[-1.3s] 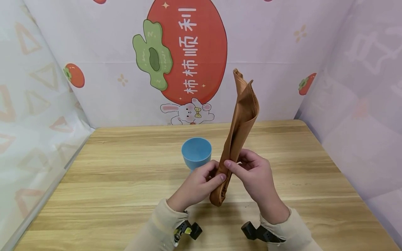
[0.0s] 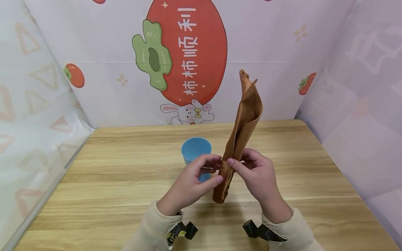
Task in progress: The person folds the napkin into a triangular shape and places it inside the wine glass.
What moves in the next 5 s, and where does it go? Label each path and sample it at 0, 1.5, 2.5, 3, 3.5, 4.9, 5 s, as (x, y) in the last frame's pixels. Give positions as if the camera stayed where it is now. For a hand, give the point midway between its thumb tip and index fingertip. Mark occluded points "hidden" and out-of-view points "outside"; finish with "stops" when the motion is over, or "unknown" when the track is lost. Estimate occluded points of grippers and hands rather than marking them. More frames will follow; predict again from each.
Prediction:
brown cloth napkin: (237, 140) (236, 142) (236, 142) (236, 142) (237, 142) (230, 137) (230, 136)
left hand: (223, 169) (183, 145) (193, 148) stops

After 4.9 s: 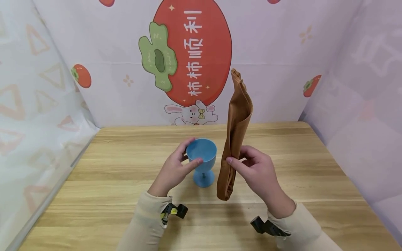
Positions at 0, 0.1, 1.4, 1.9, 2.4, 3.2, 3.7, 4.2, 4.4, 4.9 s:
brown cloth napkin: (234, 137) (234, 136) (242, 110) (240, 98) (229, 90) (225, 86) (215, 92) (208, 108) (207, 112) (207, 117)
right hand: (229, 158) (230, 157) (237, 138) (232, 129) (220, 126) (213, 120) (208, 124) (205, 135) (205, 138) (203, 144)

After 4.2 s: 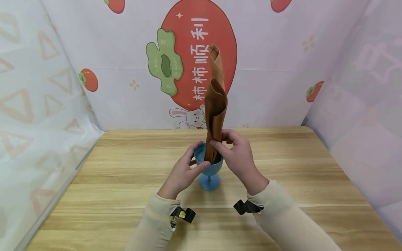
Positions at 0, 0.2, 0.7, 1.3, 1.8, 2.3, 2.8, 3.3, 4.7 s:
brown cloth napkin: (215, 112) (214, 115) (214, 120) (219, 126) (220, 127) (229, 137) (224, 147) (223, 150) (221, 149)
left hand: (206, 151) (206, 151) (207, 151) (207, 151) (208, 151) (208, 151) (207, 162) (204, 158) (197, 144)
right hand: (212, 137) (212, 141) (210, 147) (210, 145) (216, 144) (227, 143) (230, 145) (231, 150) (229, 155)

